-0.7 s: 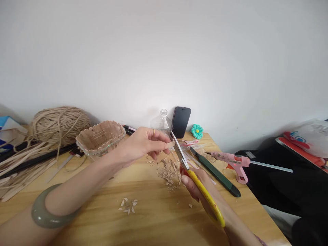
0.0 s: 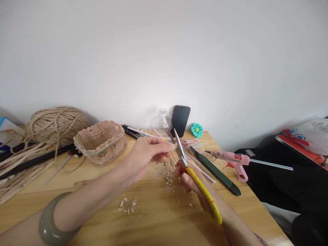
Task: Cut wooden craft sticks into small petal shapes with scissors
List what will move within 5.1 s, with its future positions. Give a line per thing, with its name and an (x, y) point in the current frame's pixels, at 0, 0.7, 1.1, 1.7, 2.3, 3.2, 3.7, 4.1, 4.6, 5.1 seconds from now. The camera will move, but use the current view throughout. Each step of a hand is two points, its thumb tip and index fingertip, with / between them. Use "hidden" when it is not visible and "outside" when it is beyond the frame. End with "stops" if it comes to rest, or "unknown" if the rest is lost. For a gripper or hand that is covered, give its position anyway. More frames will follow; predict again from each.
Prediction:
short wooden craft stick piece: (171, 148) (171, 147) (172, 149) (174, 147) (171, 146) (170, 144) (171, 140) (175, 144) (175, 155) (176, 156)
left hand: (175, 147)/(169, 151) (175, 147)/(169, 150) (175, 149)/(169, 152) (178, 147)/(174, 147) (175, 143)/(169, 149) (173, 140)/(168, 147) (171, 137)/(168, 140) (176, 146)/(172, 145) (180, 153)/(174, 154) (181, 155)/(174, 156)
right hand: (181, 174)/(182, 181) (183, 174)/(187, 185) (181, 175)/(181, 182) (185, 175)/(188, 185) (182, 176)/(186, 184) (179, 175)/(186, 183) (185, 168)/(188, 185) (186, 176)/(184, 184) (182, 176)/(181, 183) (181, 178)/(184, 184)

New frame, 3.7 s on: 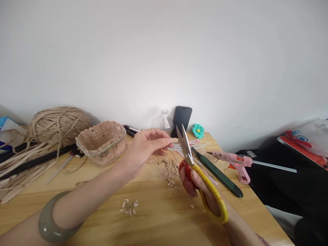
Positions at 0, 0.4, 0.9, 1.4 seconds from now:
yellow-handled scissors: (199, 174) (198, 178) (197, 180) (196, 180)
short wooden craft stick piece: (173, 141) (177, 145) (178, 156) (179, 157)
left hand: (174, 138)/(171, 141) (179, 147)/(174, 146) (182, 154)/(177, 155) (184, 156)/(177, 157)
right hand: (188, 169)/(190, 187) (189, 177)/(186, 186) (185, 178)/(184, 184) (184, 180)/(187, 185)

